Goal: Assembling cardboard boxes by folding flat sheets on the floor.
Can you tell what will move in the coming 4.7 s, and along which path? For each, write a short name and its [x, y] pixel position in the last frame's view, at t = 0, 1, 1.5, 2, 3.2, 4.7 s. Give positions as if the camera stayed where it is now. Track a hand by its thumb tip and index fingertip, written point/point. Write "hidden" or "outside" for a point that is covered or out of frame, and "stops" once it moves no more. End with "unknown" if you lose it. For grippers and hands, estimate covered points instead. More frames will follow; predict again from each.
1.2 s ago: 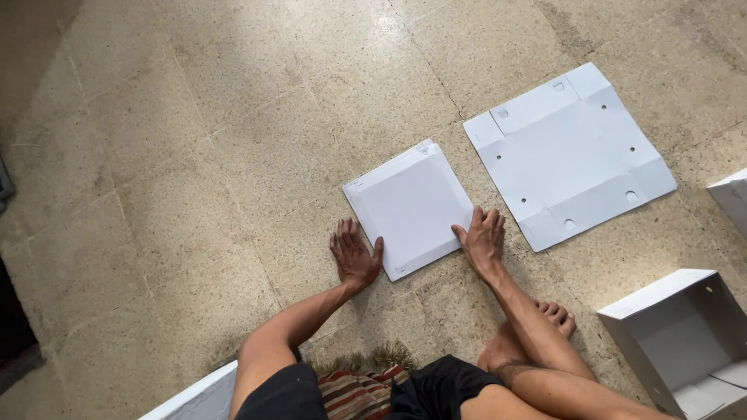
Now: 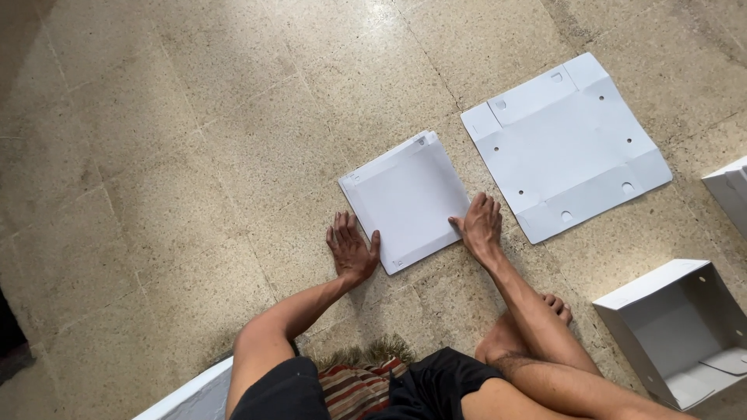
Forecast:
flat square cardboard lid sheet: [406, 202] [407, 199] [417, 198] [513, 212] outside outside
left hand: [377, 231]/[355, 215] [366, 228]/[353, 213] [366, 226]/[352, 212] [368, 228]/[350, 215] [351, 217]/[324, 205] [727, 342]/[709, 341]
right hand: [450, 218]/[476, 202] [453, 215]/[448, 200] [476, 210]/[467, 217] [565, 246]/[546, 261] outside outside

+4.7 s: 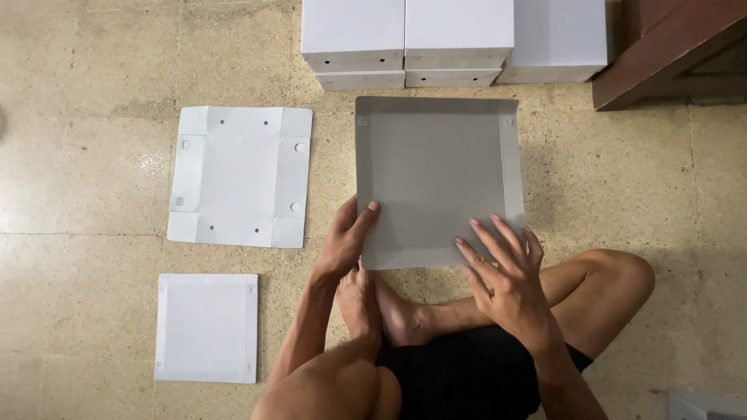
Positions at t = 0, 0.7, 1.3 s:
flat square cardboard lid sheet: [439, 182] [497, 215] [502, 216]
open folded cardboard box: [405, 187] [405, 187] [356, 184]
left hand: [377, 204]/[387, 203] [375, 208]/[354, 193] [302, 219]/[311, 228]
right hand: [473, 267]/[458, 239] [549, 237]/[543, 240] [555, 238]/[550, 239]

